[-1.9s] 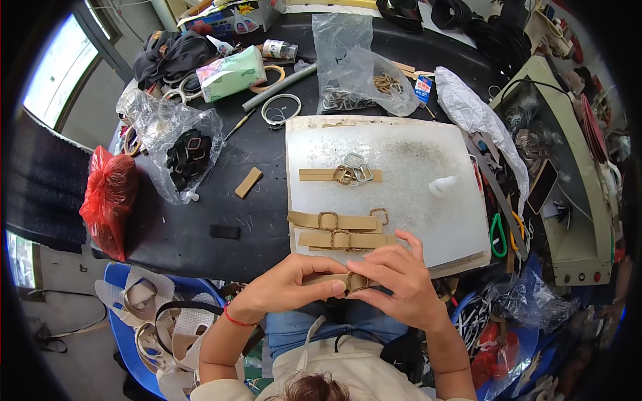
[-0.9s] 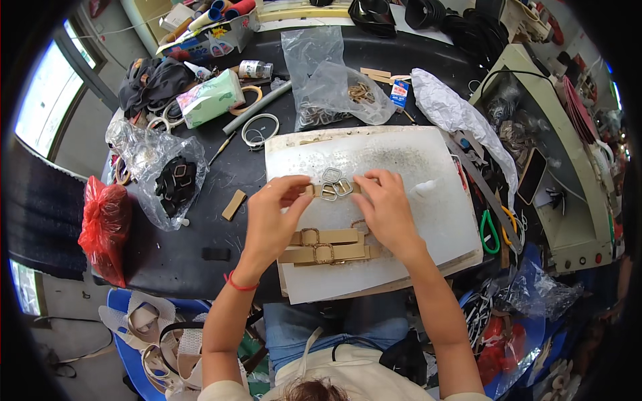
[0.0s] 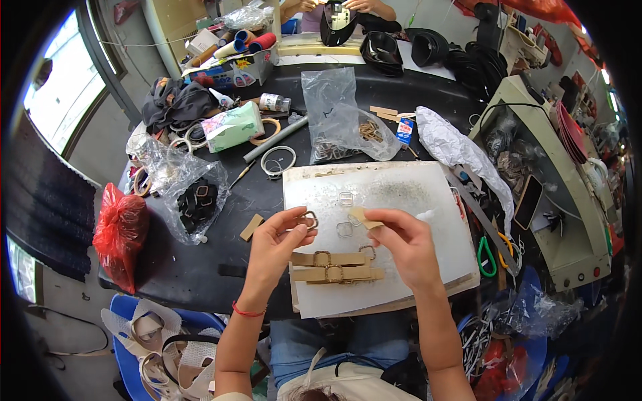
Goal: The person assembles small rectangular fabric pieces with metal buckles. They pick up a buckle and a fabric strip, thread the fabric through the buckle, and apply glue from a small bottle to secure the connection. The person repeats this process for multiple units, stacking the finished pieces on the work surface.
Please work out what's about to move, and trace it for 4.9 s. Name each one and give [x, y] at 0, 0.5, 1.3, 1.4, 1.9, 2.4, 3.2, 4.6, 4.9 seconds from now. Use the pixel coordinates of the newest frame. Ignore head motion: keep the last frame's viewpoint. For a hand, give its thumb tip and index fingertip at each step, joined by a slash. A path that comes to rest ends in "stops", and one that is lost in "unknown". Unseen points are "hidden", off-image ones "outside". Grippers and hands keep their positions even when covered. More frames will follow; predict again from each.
tan fabric strip: [369, 222] [365, 252] [369, 275] [367, 278] [387, 276] [363, 280] [377, 290] [338, 266] [336, 265]
gold metal slider buckle: [308, 221] [354, 243] [350, 274] [353, 278] [360, 285] [356, 278] [374, 292] hidden hidden
bronze square ring buckle: [367, 253] [367, 253] [367, 253] [367, 253] [367, 253] [367, 253] [367, 253] [371, 253] [362, 223]
left hand: [305, 226]/[306, 210] [344, 256]/[344, 235] [346, 287]/[348, 268] [350, 290]/[351, 270] [365, 292]/[359, 273] [353, 282]/[351, 268] [357, 309]/[363, 290] [339, 281]/[342, 264] [344, 234]/[346, 220]
right hand: [369, 232]/[365, 210] [369, 258]/[366, 244] [360, 280]/[361, 266] [364, 284]/[364, 270] [381, 275]/[388, 250] [370, 288]/[368, 296] [399, 265]/[395, 263] [379, 256]/[374, 243] [362, 224]/[365, 216]

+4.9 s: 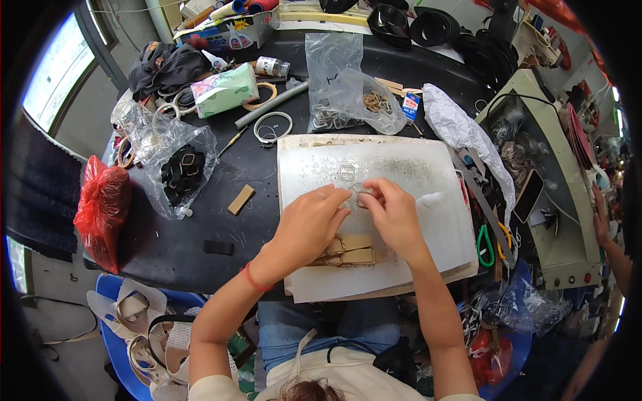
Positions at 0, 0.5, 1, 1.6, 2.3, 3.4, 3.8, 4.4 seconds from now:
tan fabric strip: [336, 244] [336, 244] [336, 244] [340, 239] [318, 169] stops
tan strap with buckle: [321, 241] [321, 241] [321, 241] [320, 241] [306, 197] stops
tan strap with buckle: [335, 256] [335, 256] [337, 254] [340, 251] [330, 173] stops
small white glue bottle: [429, 200] [429, 200] [429, 200] [429, 200] [429, 200] [368, 274] [358, 278] [352, 278]
bronze square ring buckle: [363, 199] [355, 198] [380, 179] stops
silver metal slider buckle: [347, 173] [344, 168] [387, 160] stops
left hand: [345, 210]/[348, 195] [345, 175]/[349, 154] [336, 243]/[338, 207] [329, 253]/[340, 232] [316, 171]/[318, 154] [325, 286]/[329, 270] [335, 285]/[339, 263] [338, 302]/[320, 269]
right hand: [363, 201]/[367, 192] [351, 199]/[354, 186] [352, 254]/[354, 223] [338, 183]/[333, 164] [420, 209]/[454, 189] [354, 285]/[365, 265] [348, 286]/[356, 269] [340, 289]/[347, 270]

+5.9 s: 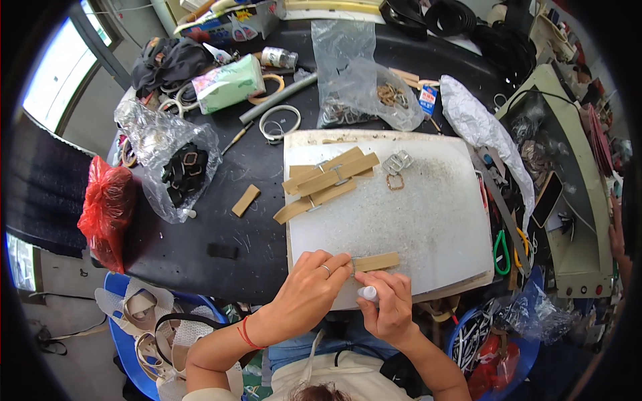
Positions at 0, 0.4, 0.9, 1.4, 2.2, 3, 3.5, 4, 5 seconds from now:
small white glue bottle: [367, 293] [362, 295] [367, 280] [368, 283] [377, 286] [388, 282] [423, 279] [380, 296] [379, 287]
left hand: [339, 284]/[349, 269] [320, 308]/[307, 280] [342, 283]/[347, 268] [336, 285]/[342, 273] [336, 282]/[337, 270] [335, 281]/[338, 270] [334, 281]/[338, 270] [337, 285]/[347, 271] [340, 292]/[349, 269]
right hand: [354, 297]/[365, 278] [351, 296]/[360, 276] [359, 290]/[364, 268] [358, 292]/[365, 269] [369, 298]/[380, 274] [380, 294]/[394, 275] [411, 283]/[423, 269] [365, 303]/[380, 281] [366, 297]/[374, 279]

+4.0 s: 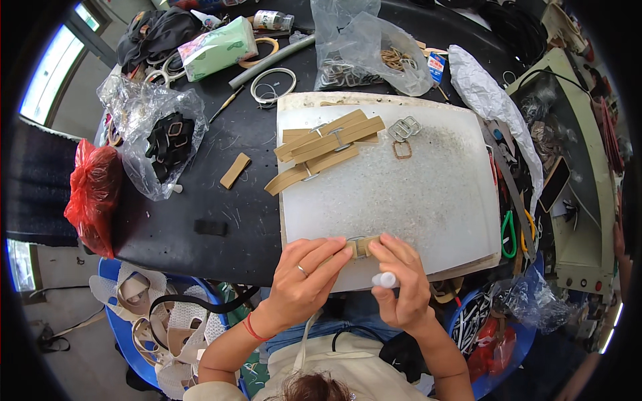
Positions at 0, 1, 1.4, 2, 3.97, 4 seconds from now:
tan strap with buckle: [359, 248] [358, 247] [366, 245] [234, 221] stops
tan strap with buckle: [338, 139] [338, 139] [338, 139] [338, 139] [359, 245] [359, 244]
small white glue bottle: [384, 280] [382, 268] [374, 266] [422, 236] [371, 264] [371, 263]
left hand: [336, 265]/[347, 249] [339, 273]/[349, 248] [334, 273]/[351, 252] [232, 233]/[230, 221] [347, 260]/[352, 249] [347, 260]/[353, 249]
right hand: [367, 286]/[384, 262] [367, 279]/[376, 259] [360, 276]/[371, 256] [424, 235]/[418, 224] [358, 274]/[369, 245] [358, 274]/[368, 246]

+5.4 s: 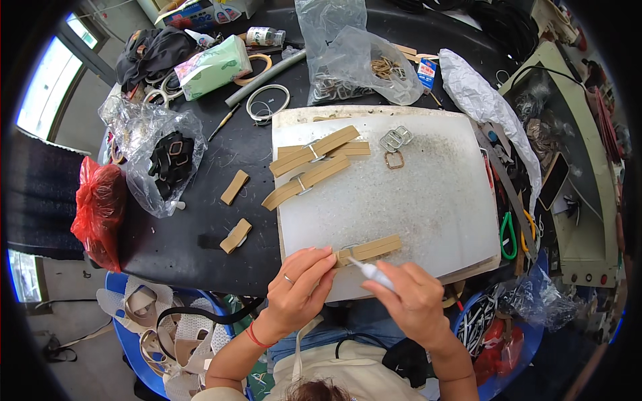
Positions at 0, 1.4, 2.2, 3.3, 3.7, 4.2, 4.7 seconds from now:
tan strap with buckle: [303, 181] [303, 181] [303, 181] [306, 181] [345, 239] [344, 247] [344, 246]
tan strap with buckle: [349, 256] [349, 256] [344, 259] [271, 251] [247, 247] stops
small white glue bottle: [375, 274] [375, 278] [357, 276] [392, 249] [400, 270] [359, 281] [354, 280]
left hand: [329, 270]/[332, 256] [330, 272]/[339, 257] [330, 288]/[339, 270] [291, 214]/[291, 198] [331, 261]/[339, 244] [331, 265]/[339, 250] [324, 267]/[338, 250]
right hand: [368, 287]/[380, 265] [366, 285]/[372, 263] [349, 286]/[358, 261] [390, 250]/[391, 231] [390, 272]/[391, 254] [345, 288]/[354, 266] [341, 288]/[353, 263]

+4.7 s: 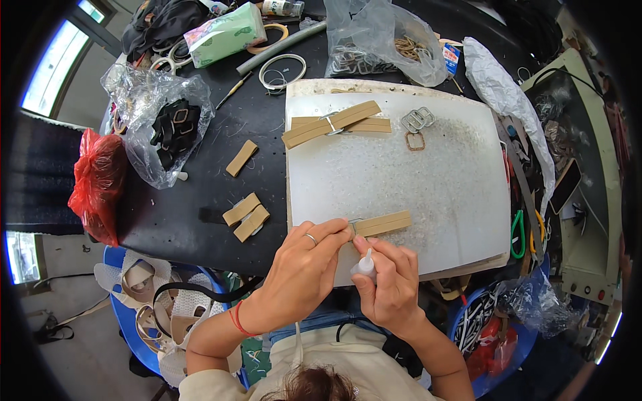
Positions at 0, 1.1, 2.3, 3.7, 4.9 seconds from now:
small white glue bottle: [364, 266] [371, 254] [375, 255] [395, 253] [367, 256]
left hand: [333, 249]/[349, 232] [330, 243]/[334, 239] [336, 249]/[345, 236] [333, 245]/[332, 230] [331, 263]/[346, 242]
right hand: [349, 273]/[365, 247] [356, 262]/[369, 241] [363, 260]/[376, 246] [384, 262]/[401, 239] [356, 262]/[367, 235]

